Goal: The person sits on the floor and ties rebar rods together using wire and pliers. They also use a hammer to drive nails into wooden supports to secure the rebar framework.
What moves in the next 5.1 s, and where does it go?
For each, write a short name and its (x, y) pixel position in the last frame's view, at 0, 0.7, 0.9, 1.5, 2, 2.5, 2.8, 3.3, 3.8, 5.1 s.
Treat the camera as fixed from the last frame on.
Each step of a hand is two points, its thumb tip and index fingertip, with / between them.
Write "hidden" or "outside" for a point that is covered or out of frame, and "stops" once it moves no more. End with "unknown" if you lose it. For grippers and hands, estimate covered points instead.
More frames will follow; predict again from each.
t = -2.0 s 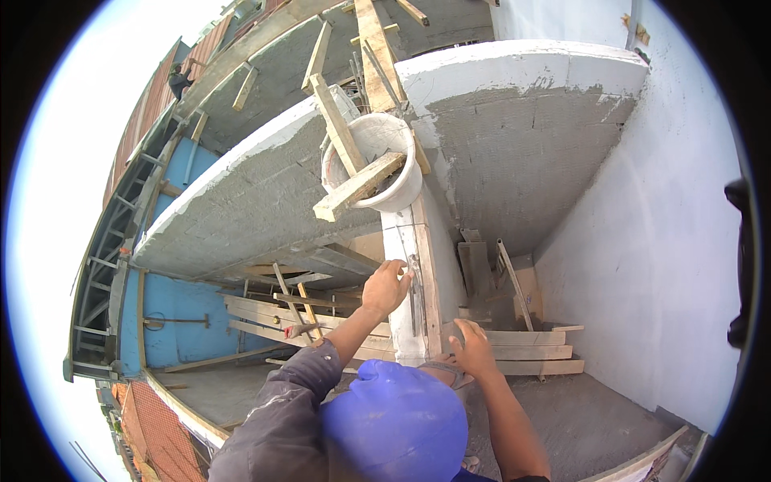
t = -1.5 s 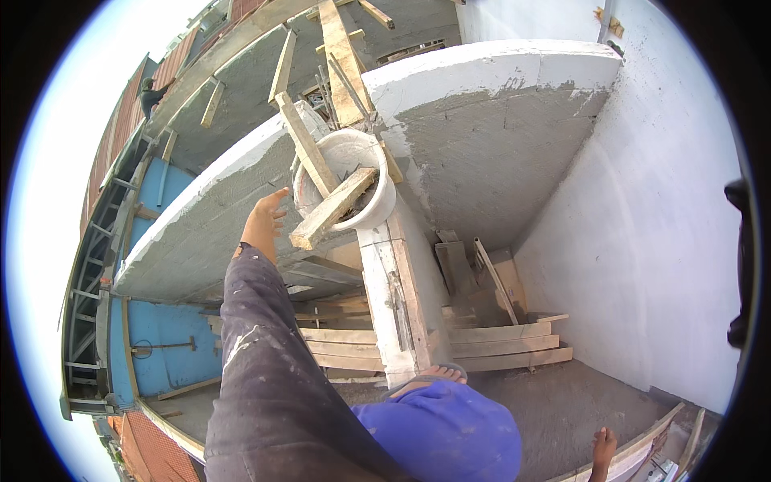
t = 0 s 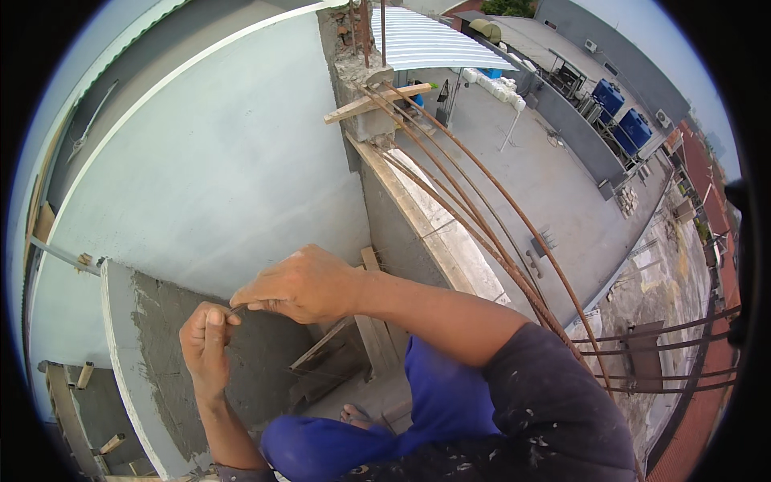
thin metal tie wire: (239, 308) (294, 273) (297, 282) (255, 267) (252, 278) (263, 265) (260, 279) (270, 276) (267, 272) (264, 299)
left hand: (218, 313)/(234, 325) (270, 300)/(276, 302) (286, 294)/(289, 299) (246, 271)/(254, 278) (239, 278)/(248, 284) (249, 275)/(260, 281) (247, 280)/(259, 287) (263, 279)/(272, 277) (262, 281)/(271, 275) (258, 300)/(264, 305)
right hand: (260, 310)/(243, 303) (327, 258)/(321, 264) (318, 270)/(317, 275) (262, 265)/(243, 244) (258, 276)/(244, 260) (265, 267)/(266, 264) (264, 282)/(261, 278) (269, 262)/(271, 255) (268, 266)/(268, 255) (271, 292)/(266, 289)

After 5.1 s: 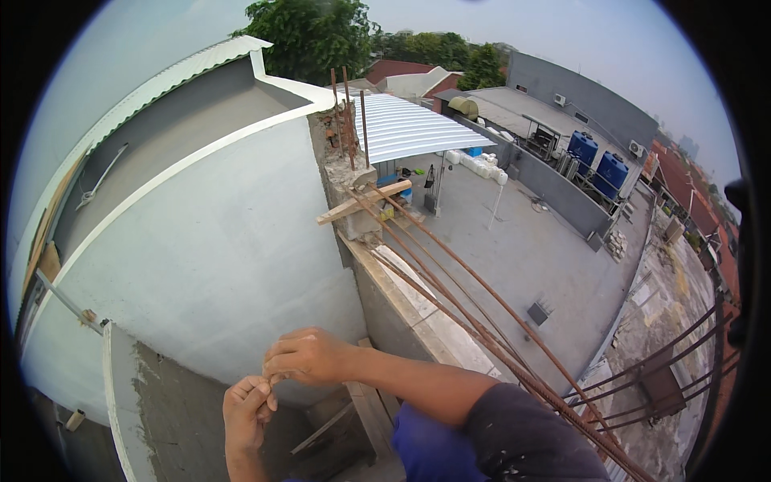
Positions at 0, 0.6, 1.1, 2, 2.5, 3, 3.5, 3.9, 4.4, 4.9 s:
thin metal tie wire: (269, 381) (308, 380) (313, 363) (264, 344) (340, 352) (338, 376) (275, 409) (241, 396) (238, 422) (269, 457)
left hand: (263, 381)/(268, 386) (300, 389)/(306, 389) (295, 380)/(302, 376) (255, 359)/(264, 356) (239, 456)/(244, 460) outside (229, 386)/(247, 383) (243, 395)/(262, 395) (148, 432)/(146, 440) (157, 403)/(154, 408)
right hand: (275, 375)/(270, 372) (310, 380)/(309, 376) (322, 351)/(319, 349) (269, 295)/(265, 303) (504, 145)/(511, 149) (531, 170)/(528, 165) (262, 368)/(265, 375) (253, 403)/(264, 410) (323, 455)/(328, 443) outside/(361, 473)

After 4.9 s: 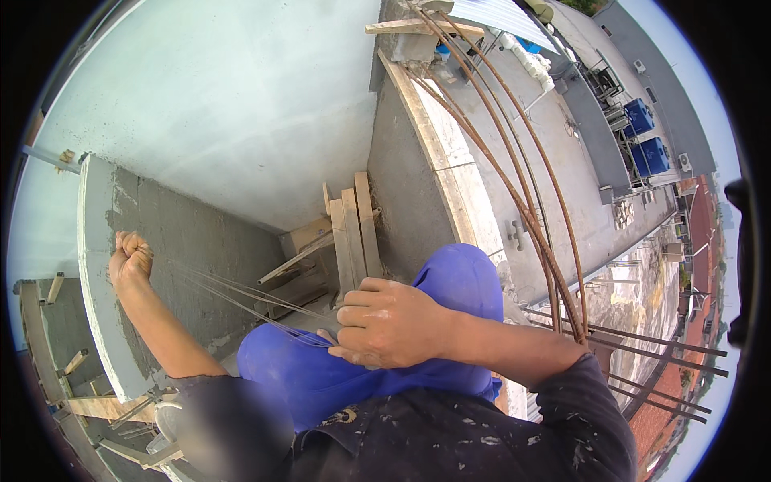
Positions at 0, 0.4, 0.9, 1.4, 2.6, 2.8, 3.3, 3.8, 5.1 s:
thin metal tie wire: (247, 296) (254, 262) (248, 241) (223, 174) (214, 198) (241, 174) (273, 251) (285, 226) hidden
left hand: (124, 233)/(119, 241) (118, 213)/(113, 220) (121, 173)/(124, 161) (208, 176)/(208, 173) (219, 191)/(212, 188) (184, 204)/(183, 200) (136, 223)/(137, 223) (136, 219)/(143, 228) (298, 408)/(284, 395)
right hand: (343, 354)/(364, 335) (360, 292)/(370, 290) (348, 288)/(349, 285) (353, 217)/(353, 213) (337, 207)/(332, 196) (362, 180)/(355, 199) (413, 258)/(413, 287) (413, 227)/(427, 240) (494, 119)/(531, 110)

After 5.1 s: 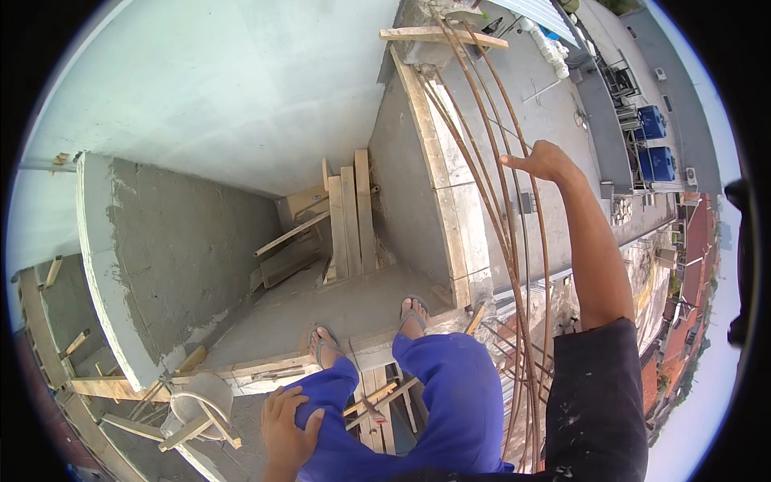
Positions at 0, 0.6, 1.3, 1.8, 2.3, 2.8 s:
thin metal tie wire: hidden (511, 178) (505, 144) (501, 125) (478, 139) (476, 127)
left hand: (311, 410)/(300, 400) (314, 422)/(311, 425) (412, 65)/(386, 63) (449, 40)/(401, 20) (455, 30)/(421, 23) (458, 30)/(421, 22)
right hand: (500, 163)/(540, 150) (494, 181)/(524, 178) (478, 198)/(512, 181) (509, 136)/(501, 134) (460, 125)/(447, 116) (442, 114)/(432, 111)

